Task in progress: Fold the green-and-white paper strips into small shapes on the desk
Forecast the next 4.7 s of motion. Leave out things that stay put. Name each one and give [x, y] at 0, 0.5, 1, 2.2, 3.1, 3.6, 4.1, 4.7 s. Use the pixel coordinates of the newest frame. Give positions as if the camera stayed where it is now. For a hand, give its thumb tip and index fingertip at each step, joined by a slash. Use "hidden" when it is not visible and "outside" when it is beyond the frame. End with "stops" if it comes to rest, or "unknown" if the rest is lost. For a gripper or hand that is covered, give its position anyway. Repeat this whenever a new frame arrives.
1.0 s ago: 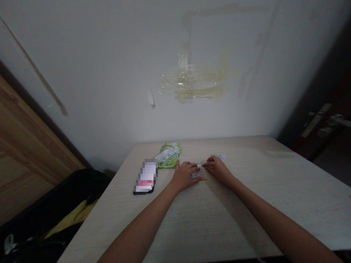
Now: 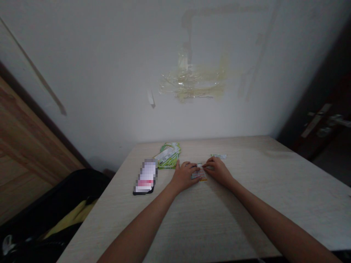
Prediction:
right hand: [205, 168]/[203, 167] [206, 171]/[203, 167] [208, 177]/[203, 168] [208, 174]/[206, 174] [206, 167]/[202, 164] [206, 169]/[203, 164] [205, 182]/[202, 171] [205, 178]/[201, 174]

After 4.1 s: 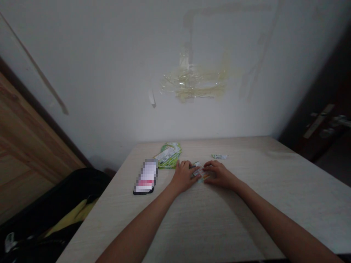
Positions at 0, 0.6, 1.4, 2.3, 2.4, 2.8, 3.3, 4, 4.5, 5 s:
left hand: [201, 176]/[200, 168] [200, 176]/[199, 169] [201, 176]/[200, 173] [199, 176]/[192, 156] [199, 177]/[193, 157] [196, 175]/[199, 169] [200, 179]/[199, 169] [200, 175]/[199, 171] [198, 170]/[198, 168] [197, 170]/[199, 167]
right hand: [206, 182]/[202, 171] [205, 179]/[202, 175] [206, 177]/[203, 175] [211, 170]/[205, 156] [212, 169]/[206, 156] [211, 172]/[204, 168] [208, 178]/[203, 172] [207, 176]/[204, 173] [208, 170]/[206, 168] [207, 168]/[203, 166]

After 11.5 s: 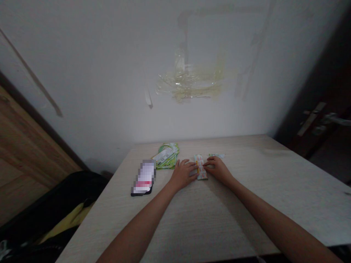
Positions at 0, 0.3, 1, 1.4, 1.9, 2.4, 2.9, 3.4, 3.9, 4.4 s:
right hand: [205, 167]/[204, 166] [205, 167]/[204, 165] [205, 165]/[203, 164] [205, 165]/[203, 164] [206, 168]/[204, 165] [207, 174]/[204, 165] [208, 180]/[204, 165] [208, 174]/[205, 169] [207, 166]/[204, 165] [206, 163]/[202, 159]

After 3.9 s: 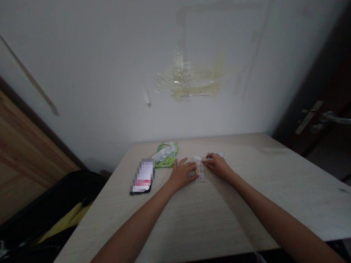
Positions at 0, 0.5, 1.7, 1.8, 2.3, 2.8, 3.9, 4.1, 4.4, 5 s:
right hand: [206, 164]/[203, 163] [205, 162]/[201, 158] [205, 164]/[203, 164] [205, 163]/[203, 163] [204, 162]/[201, 158] [203, 164]/[201, 162] [205, 171]/[201, 163] [206, 174]/[201, 164] [207, 180]/[202, 163] [206, 175]/[201, 163]

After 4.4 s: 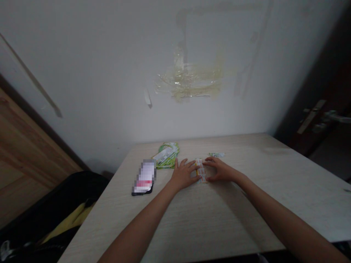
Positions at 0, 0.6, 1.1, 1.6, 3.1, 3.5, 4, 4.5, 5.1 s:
right hand: [208, 180]/[203, 164] [207, 176]/[203, 164] [209, 183]/[203, 164] [208, 172]/[206, 171] [206, 164]/[202, 158] [205, 167]/[203, 162] [207, 173]/[202, 162] [208, 182]/[203, 163] [205, 182]/[200, 169]

